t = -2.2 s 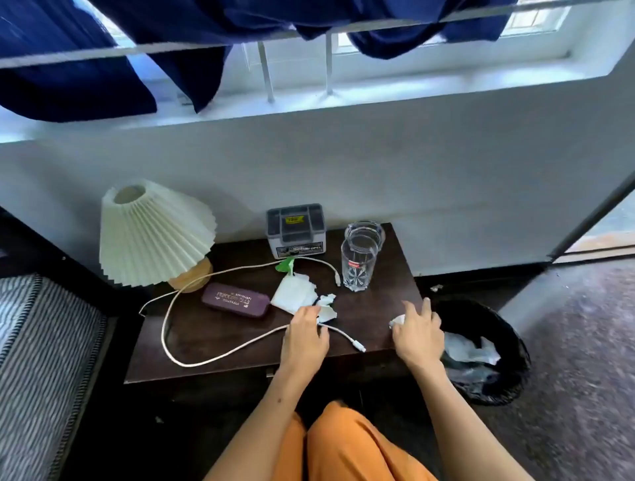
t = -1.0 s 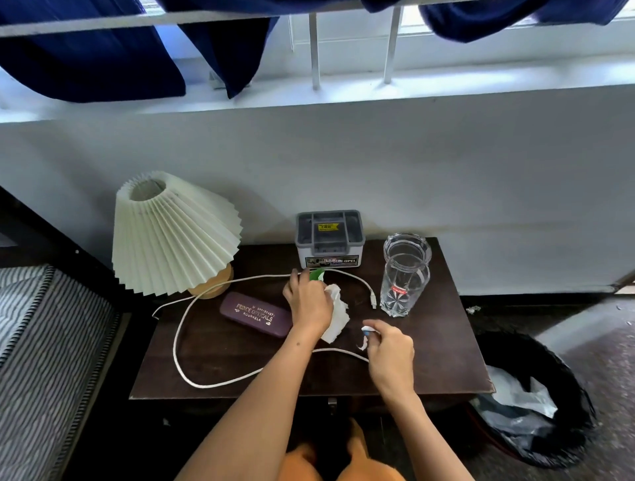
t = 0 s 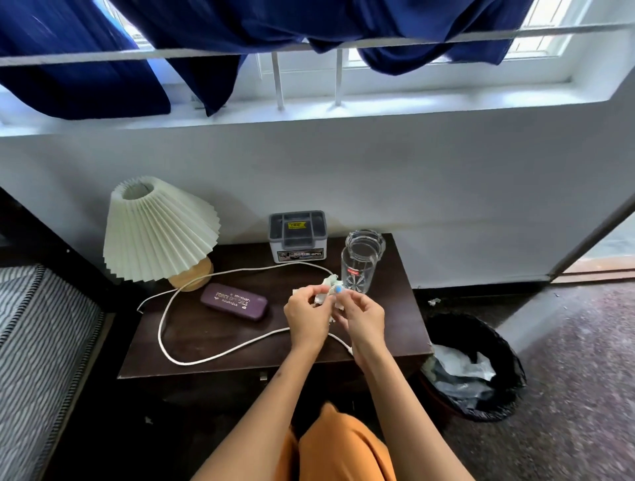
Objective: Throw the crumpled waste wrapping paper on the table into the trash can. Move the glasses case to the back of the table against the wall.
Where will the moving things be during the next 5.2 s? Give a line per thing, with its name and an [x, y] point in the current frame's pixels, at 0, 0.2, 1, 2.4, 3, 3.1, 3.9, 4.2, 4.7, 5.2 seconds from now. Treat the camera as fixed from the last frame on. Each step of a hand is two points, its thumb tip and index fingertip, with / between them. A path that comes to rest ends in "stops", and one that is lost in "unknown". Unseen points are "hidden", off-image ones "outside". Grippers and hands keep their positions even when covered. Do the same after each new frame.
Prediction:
crumpled white paper scrap: [338, 298] [358, 297] [473, 338] [478, 342] hidden hidden hidden hidden hidden hidden
crumpled white paper scrap: [324, 290] [342, 298] [438, 313] hidden hidden hidden hidden hidden hidden hidden
green and white wrapper: [331, 283] [353, 288] [458, 326] [449, 362] stops
purple glasses case: [234, 300] [234, 300] [234, 300] [234, 300] [234, 300] [234, 300] [234, 300] [233, 299] [238, 301] [249, 259]
left hand: [334, 292]/[329, 288] [354, 302]/[351, 296] [440, 320]/[436, 314] [454, 312]/[459, 335] [388, 295]/[401, 311] [359, 298]/[373, 310] [187, 320]/[185, 306] [203, 317]/[192, 289] [208, 308]/[205, 291] [225, 276]/[219, 248]
right hand: [334, 291]/[333, 294] [352, 295]/[349, 296] [472, 340]/[467, 332] [490, 351]/[484, 343] [445, 314]/[439, 309] [417, 302]/[412, 298] [257, 316]/[260, 306] [252, 309]/[268, 295] [253, 306]/[261, 301] [259, 279]/[264, 262]

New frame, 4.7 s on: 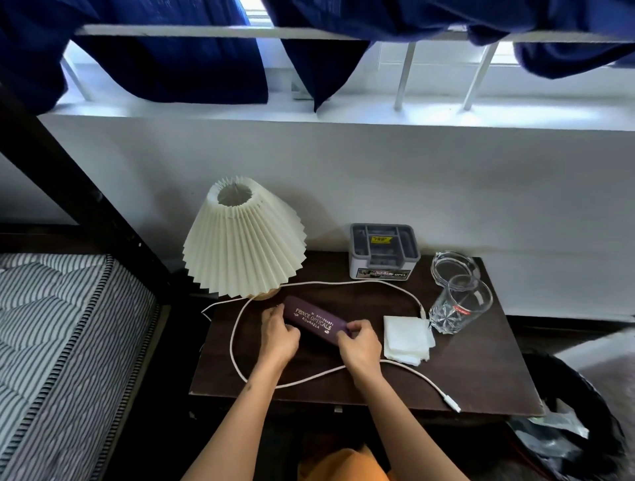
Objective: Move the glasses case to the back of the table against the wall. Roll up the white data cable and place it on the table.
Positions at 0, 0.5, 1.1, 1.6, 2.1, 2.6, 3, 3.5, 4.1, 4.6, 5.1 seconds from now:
purple glasses case: [316, 321] [331, 276] [317, 264] [320, 258] [324, 262] stops
white data cable: [231, 346] [231, 346] [231, 346] [231, 346] [231, 346] [232, 350] [231, 350] [228, 355] [260, 359] [547, 461] [612, 453]
white folded tissue: [408, 339] [408, 339] [408, 339] [408, 339] [408, 339] [395, 336] [385, 327] stops
left hand: [286, 327]/[280, 304] [305, 292]/[299, 259] [302, 284]/[299, 274] [307, 286]/[302, 260] [321, 312]/[323, 295] [336, 377]/[348, 363] [327, 374]/[342, 356] [322, 374]/[338, 349] [324, 367]/[336, 346] [498, 412]/[522, 414] [534, 373]/[552, 353]
right hand: [338, 333]/[345, 327] [345, 302]/[349, 283] [330, 292]/[336, 265] [332, 285]/[343, 256] [372, 300]/[372, 287] [406, 355]/[404, 355] [413, 325]/[414, 304] [414, 315]/[410, 299] [435, 225]/[437, 218] outside unknown

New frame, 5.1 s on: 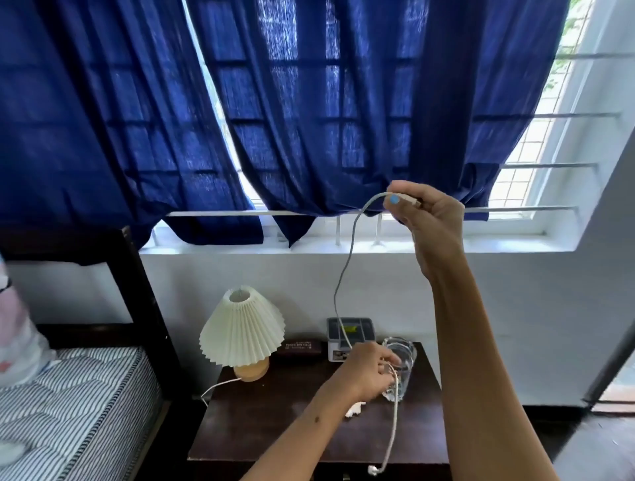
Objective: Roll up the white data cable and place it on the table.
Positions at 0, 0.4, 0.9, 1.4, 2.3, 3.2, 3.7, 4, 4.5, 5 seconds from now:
white data cable: [357, 353] [339, 357] [367, 339] [358, 301] [360, 207] [325, 165] [316, 162] [296, 166] [303, 179] [307, 183]
left hand: [386, 371]/[399, 364] [375, 175]/[390, 214] [375, 211]/[380, 212] [336, 178]/[329, 166] [332, 164]/[358, 164] [316, 153]/[338, 179] [315, 133]/[331, 139] [301, 145]/[306, 155] [305, 147]/[333, 191] [306, 166]/[330, 175]
right hand: [391, 199]/[391, 188] [381, 206]/[379, 198] [379, 233]/[369, 213] [335, 238]/[329, 235] [336, 165]/[335, 162] [319, 149]/[327, 145] [321, 171]/[314, 177] [310, 188]/[309, 199] [306, 169]/[317, 158] [320, 185]/[311, 184]

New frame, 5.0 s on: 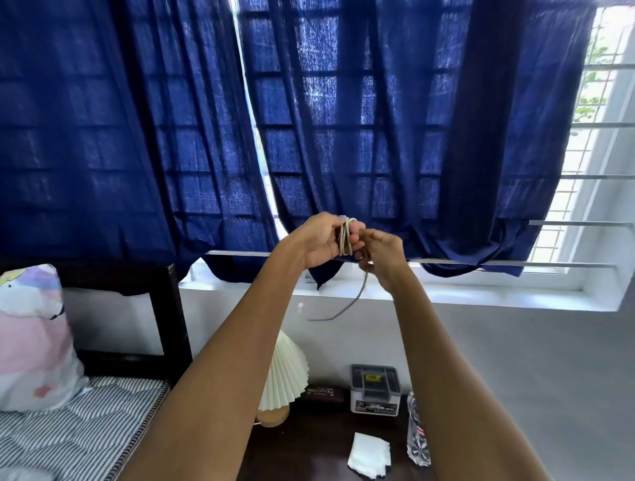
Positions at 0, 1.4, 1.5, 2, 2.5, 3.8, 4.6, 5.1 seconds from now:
white data cable: [345, 237] [335, 239] [333, 236] [317, 235] [340, 264] [321, 254] [334, 254] [330, 254]
left hand: [345, 222]/[367, 230] [330, 218]/[343, 232] [324, 220]/[347, 227] [321, 230]/[328, 240] [333, 212]/[357, 266] [303, 244]/[323, 243] [326, 245]/[330, 241] [327, 241]/[331, 241]
right hand: [357, 238]/[349, 238] [344, 231]/[337, 227] [342, 237]/[332, 231] [328, 276]/[329, 271] [341, 245]/[346, 237] [331, 253]/[323, 239] [341, 242]/[343, 235] [343, 246]/[340, 239]

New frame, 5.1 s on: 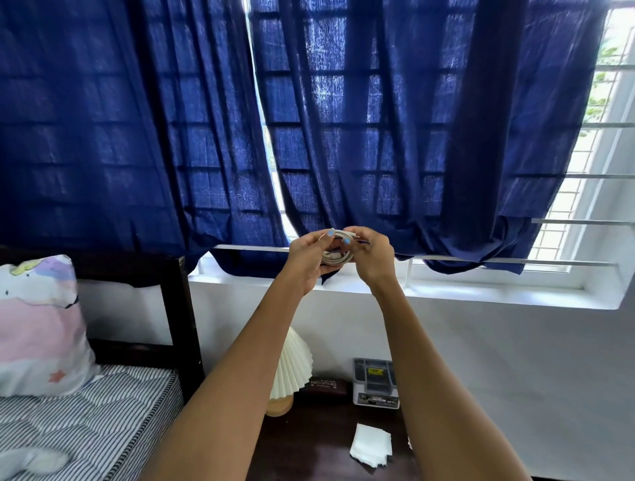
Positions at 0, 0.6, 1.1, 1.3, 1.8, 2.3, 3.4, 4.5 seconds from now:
white data cable: [336, 247] [329, 247] [324, 247] [321, 246] [321, 244] [320, 247] [318, 250] [333, 272]
left hand: [333, 234]/[338, 234] [332, 231]/[332, 228] [334, 235]/[325, 230] [331, 234]/[323, 231] [333, 230]/[327, 232] [330, 237]/[327, 233] [329, 242]/[325, 236] [329, 263]/[330, 257]
right hand: [349, 239]/[346, 233] [345, 241]/[333, 238] [340, 234]/[339, 237] [333, 237]/[333, 237] [334, 234]/[335, 230] [341, 247]/[326, 243] [340, 241]/[332, 243] [335, 245]/[332, 243]

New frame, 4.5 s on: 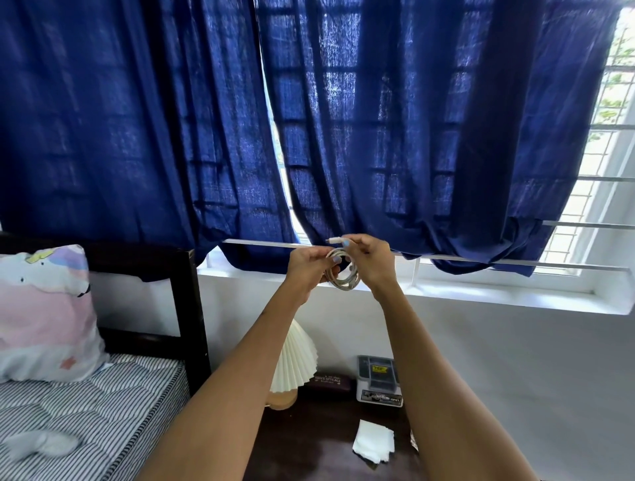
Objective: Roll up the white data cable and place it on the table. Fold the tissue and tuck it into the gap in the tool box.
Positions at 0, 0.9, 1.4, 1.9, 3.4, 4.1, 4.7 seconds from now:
white data cable: [342, 269] [333, 274] [332, 260] [328, 260] [314, 350] [291, 427] [288, 420]
left hand: [338, 259]/[340, 253] [336, 261]/[332, 251] [335, 251]/[329, 244] [331, 249]/[331, 244] [307, 348]/[305, 349] [284, 430]/[280, 426] [280, 429]/[277, 422]
right hand: [345, 242]/[342, 240] [349, 262]/[339, 258] [341, 251]/[340, 251] [346, 255]/[334, 256] [317, 352]/[318, 352] [299, 430]/[303, 429] [296, 438]/[296, 420]

